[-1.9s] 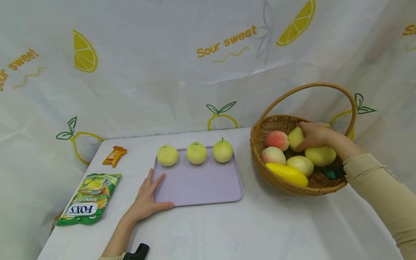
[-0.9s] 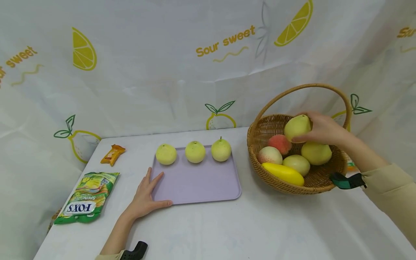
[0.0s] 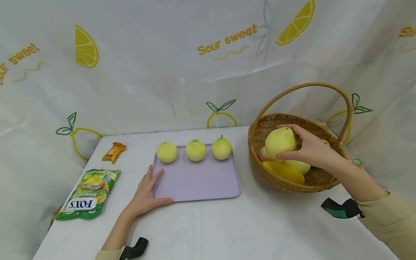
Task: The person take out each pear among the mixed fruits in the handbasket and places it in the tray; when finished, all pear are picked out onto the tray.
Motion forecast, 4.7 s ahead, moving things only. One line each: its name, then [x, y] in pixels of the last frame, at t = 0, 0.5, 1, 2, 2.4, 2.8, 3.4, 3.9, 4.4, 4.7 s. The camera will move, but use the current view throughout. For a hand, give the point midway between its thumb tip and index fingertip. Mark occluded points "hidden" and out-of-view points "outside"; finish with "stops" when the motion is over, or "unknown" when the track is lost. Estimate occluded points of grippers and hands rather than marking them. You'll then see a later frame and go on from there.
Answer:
yellow-green pear: [281, 144] [270, 145] [253, 151] [216, 174] [207, 180] [198, 181] [184, 181] [171, 180] [163, 179] [163, 180]
right hand: [284, 141] [273, 144] [257, 152] [219, 174] [209, 179] [200, 181] [185, 182] [174, 181] [167, 180] [167, 181]

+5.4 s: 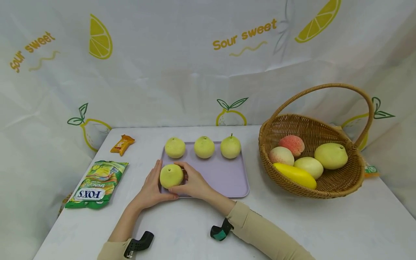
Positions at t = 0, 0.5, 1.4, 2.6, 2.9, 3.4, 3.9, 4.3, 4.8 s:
right hand: [176, 176] [184, 176] [217, 183] [273, 184] [289, 176] [312, 154] [325, 142] [329, 151] [334, 156]

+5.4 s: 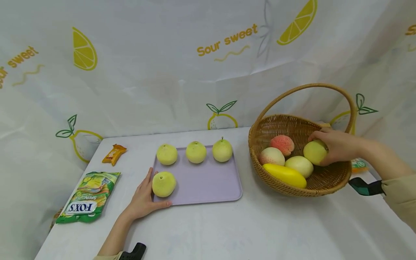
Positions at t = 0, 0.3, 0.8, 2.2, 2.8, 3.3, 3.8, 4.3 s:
yellow-green pear: [317, 152] [315, 149] [314, 148] [276, 155] [261, 151] [241, 159] [225, 170] [215, 178]
right hand: [319, 154] [317, 152] [315, 149] [280, 151] [264, 147] [247, 154] [230, 166] [219, 175]

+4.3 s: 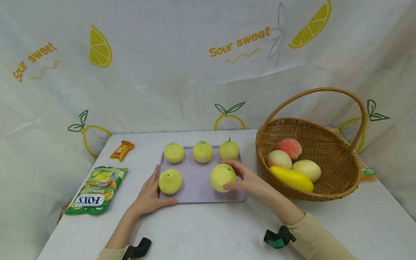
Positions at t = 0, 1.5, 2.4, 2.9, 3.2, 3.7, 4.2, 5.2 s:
yellow-green pear: [223, 178] [202, 183] stops
right hand: [226, 175] [206, 180] [209, 182] [215, 180] [221, 180] [231, 183] [250, 182] [291, 163]

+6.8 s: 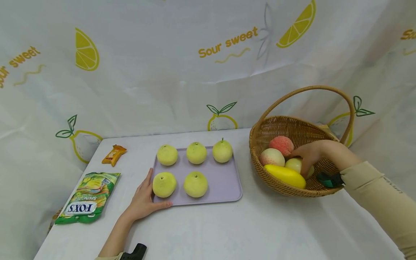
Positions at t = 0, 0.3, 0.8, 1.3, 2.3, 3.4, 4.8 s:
yellow-green pear: [299, 168] [299, 168] [302, 166] [304, 162] [290, 156] [270, 155] [236, 173]
right hand: [300, 168] [300, 168] [304, 167] [306, 163] [293, 158] [274, 154] [239, 174]

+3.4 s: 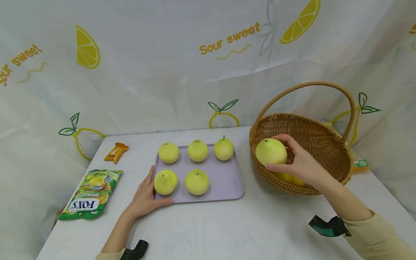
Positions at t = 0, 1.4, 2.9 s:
yellow-green pear: [271, 153] [237, 171] [227, 181]
right hand: [275, 152] [240, 173] [231, 180]

